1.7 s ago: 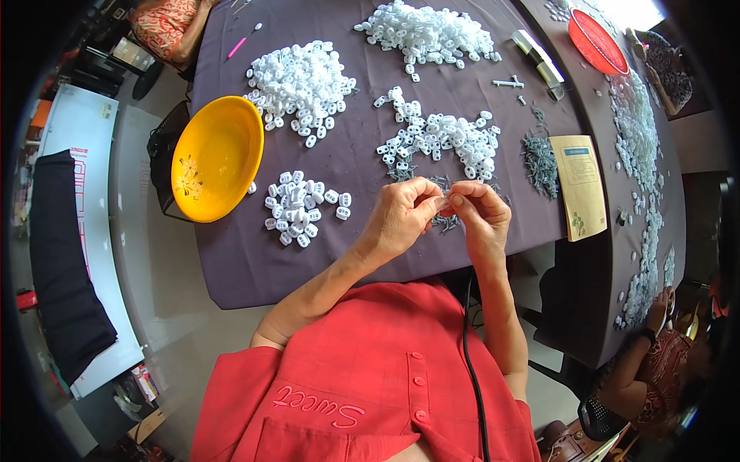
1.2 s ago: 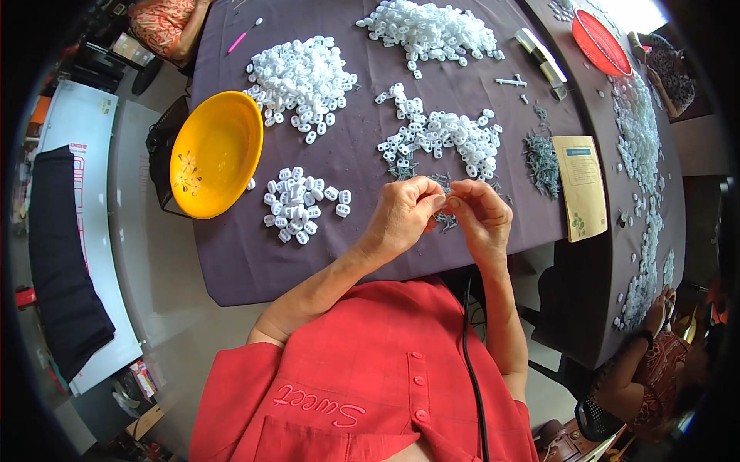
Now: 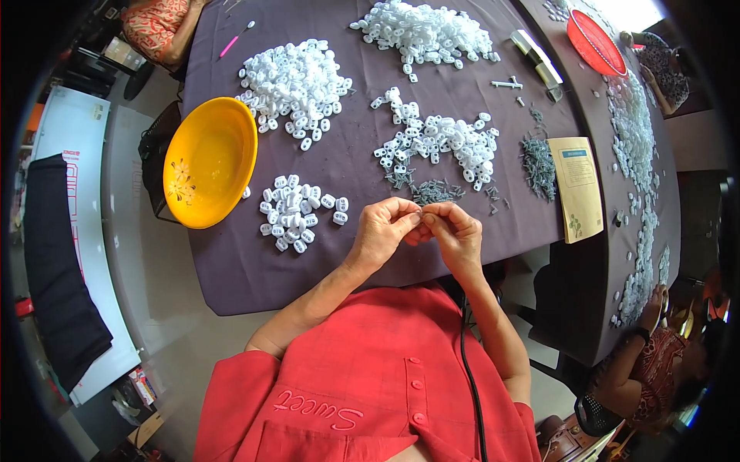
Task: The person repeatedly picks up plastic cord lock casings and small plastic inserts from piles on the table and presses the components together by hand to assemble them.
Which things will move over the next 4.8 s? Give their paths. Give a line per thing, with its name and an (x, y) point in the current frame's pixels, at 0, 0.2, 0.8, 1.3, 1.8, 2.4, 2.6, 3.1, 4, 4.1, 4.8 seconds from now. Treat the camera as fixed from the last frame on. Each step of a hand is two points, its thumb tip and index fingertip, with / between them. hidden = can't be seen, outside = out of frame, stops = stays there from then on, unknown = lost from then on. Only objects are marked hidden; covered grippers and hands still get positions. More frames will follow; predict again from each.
right hand: (428, 215)/(425, 212) (429, 217)/(426, 214) (436, 218)/(432, 215) (469, 208)/(467, 200) (484, 185)/(483, 180) (470, 183)/(471, 180) (444, 215)/(441, 209) (437, 217)/(433, 201) (445, 217)/(440, 199) stops

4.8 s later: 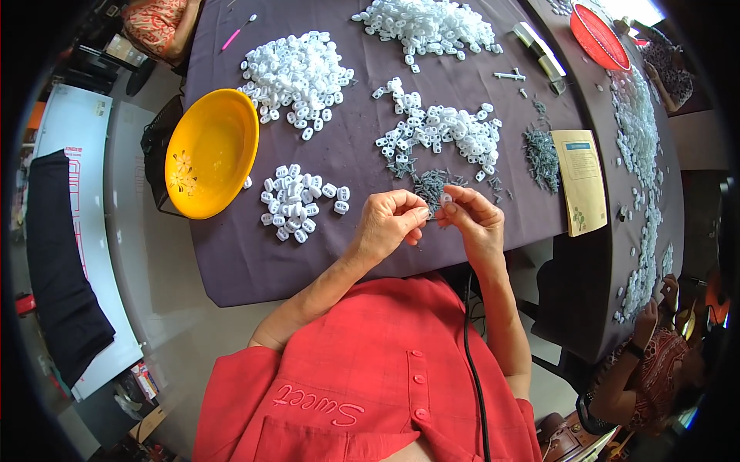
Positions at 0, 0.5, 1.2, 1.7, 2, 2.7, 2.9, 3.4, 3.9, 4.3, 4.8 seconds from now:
left hand: (425, 208)/(427, 210) (426, 210)/(429, 212) (428, 210)/(430, 212) (430, 212)/(430, 212) (432, 214)/(431, 214) (429, 202)/(432, 203) (430, 200)/(433, 200) (434, 197)/(437, 200) stops
right hand: (449, 203)/(446, 190) (444, 209)/(438, 192) (443, 209)/(437, 194) (443, 210)/(438, 194) (442, 211)/(438, 198) (437, 211)/(437, 194) (436, 213)/(441, 189) (441, 211)/(440, 187) (444, 207)/(445, 193) (454, 202)/(453, 193) (452, 202)/(452, 193)

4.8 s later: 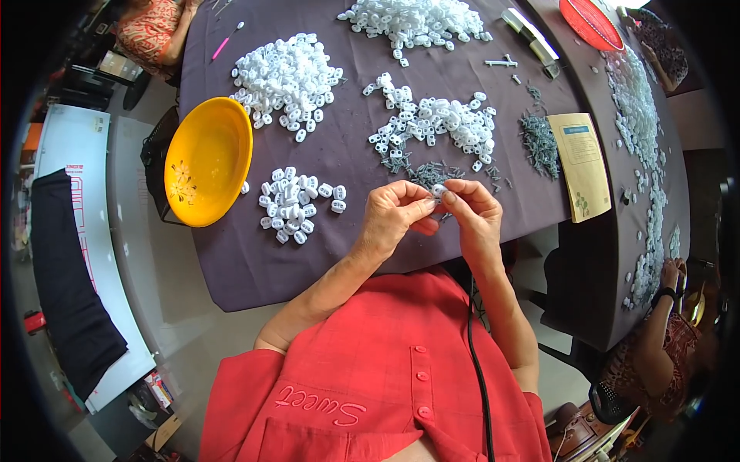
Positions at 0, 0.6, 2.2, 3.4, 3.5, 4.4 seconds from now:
white oval cord lock casing: (439, 191) (437, 186) (438, 173) (404, 174) (403, 173) (411, 168)
small white cord lock plunger: (436, 200) (410, 200) hidden hidden hidden hidden
left hand: (430, 200)/(433, 198) (413, 202)/(411, 194) (425, 169)/(435, 171) (400, 179)/(401, 173) (400, 177)/(401, 172) (398, 167)/(406, 164)
right hand: (448, 194)/(448, 184) (447, 189)/(446, 181) (450, 175)/(445, 167) (551, 71)/(549, 74) (554, 69)/(552, 72) (433, 181)/(427, 174)

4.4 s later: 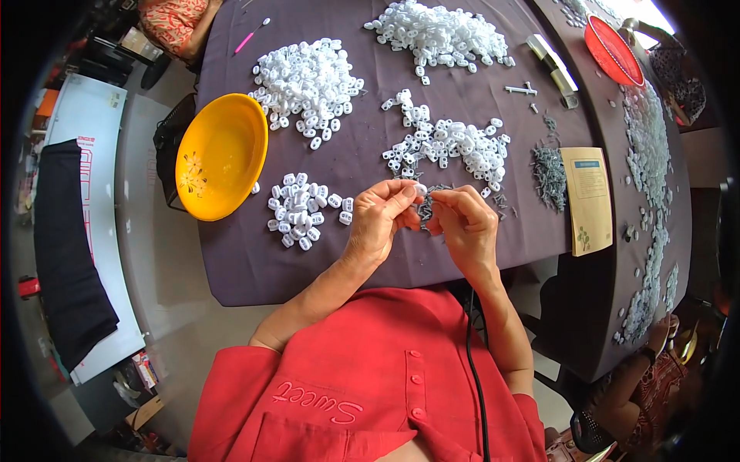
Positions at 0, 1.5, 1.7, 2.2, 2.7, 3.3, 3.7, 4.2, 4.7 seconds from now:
white oval cord lock casing: (421, 189) (423, 194) (425, 194) (428, 195) (424, 191) (423, 186) (409, 186) (406, 193) (404, 202)
left hand: (409, 187)/(417, 184) (409, 190)/(420, 193) (412, 191)/(422, 193) (417, 192)/(425, 191) (415, 187)/(423, 186) (412, 181)/(419, 180) (400, 183)/(405, 180) (402, 194)/(405, 192) (400, 202)/(402, 198)
right hand: (441, 205)/(436, 197) (437, 212)/(434, 201) (437, 211)/(435, 201) (440, 205)/(441, 203) (440, 203)/(438, 202) (432, 206)/(430, 204) (490, 181)/(488, 174) (585, 109)/(585, 109) (571, 106)/(569, 102)

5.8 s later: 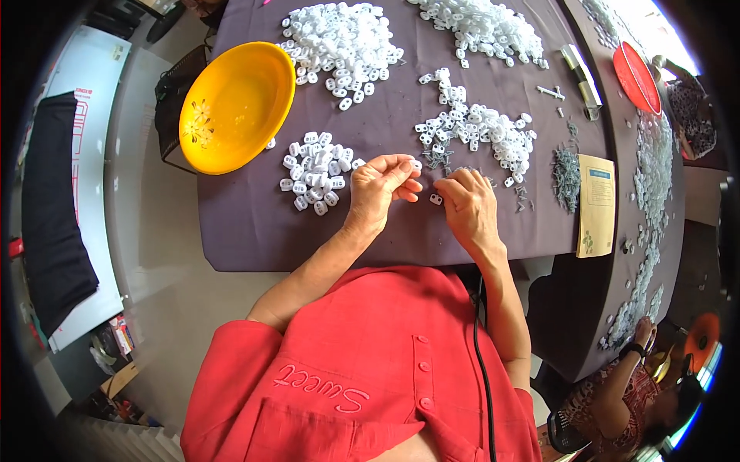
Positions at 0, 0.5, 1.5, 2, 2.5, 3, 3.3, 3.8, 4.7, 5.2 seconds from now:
white oval cord lock casing: (416, 165) (423, 175) (422, 179) hidden hidden hidden hidden hidden hidden (421, 187)
small white cord lock plunger: (436, 199) (436, 199) (429, 200) (436, 193) (421, 188) (422, 187) (434, 193) (438, 193) (439, 197) (437, 200)
left hand: (406, 162)/(412, 160) (414, 171)/(421, 172) (424, 183)/(421, 178) (430, 196)/(433, 192) (420, 193)/(424, 197) (425, 194)/(429, 195) (432, 196)/(437, 191) (435, 195)/(439, 195) stops
right hand: (447, 189)/(442, 184) (446, 192)/(441, 186) (437, 203)/(439, 200) (445, 202)/(445, 197) (444, 192)/(442, 186) (448, 190)/(445, 186) (448, 201)/(447, 195) stops

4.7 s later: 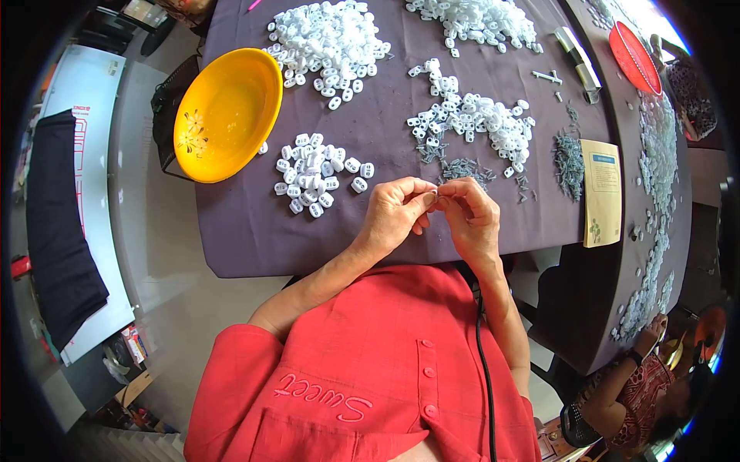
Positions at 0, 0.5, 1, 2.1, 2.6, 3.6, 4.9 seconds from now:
white oval cord lock casing: hidden (417, 182) (417, 182) (437, 187) (455, 189) (445, 183) (447, 189)
small white cord lock plunger: (435, 192) (433, 195) (426, 203) (416, 184) (434, 184) (436, 186) hidden
small grey plastic spring insert: (437, 196) hidden hidden (422, 184) (439, 186) hidden hidden
left hand: (434, 193)/(439, 192) (430, 195)/(436, 193) (422, 208)/(428, 201) (412, 184)/(416, 182) (429, 183)/(434, 182) (433, 187)/(438, 187) (444, 187)/(448, 190)
right hand: (445, 197)/(444, 194) (444, 200)/(444, 194) (433, 208)/(433, 208) (441, 188)/(441, 181) (456, 194)/(454, 184) (449, 188)/(449, 178) (450, 199)/(451, 181)

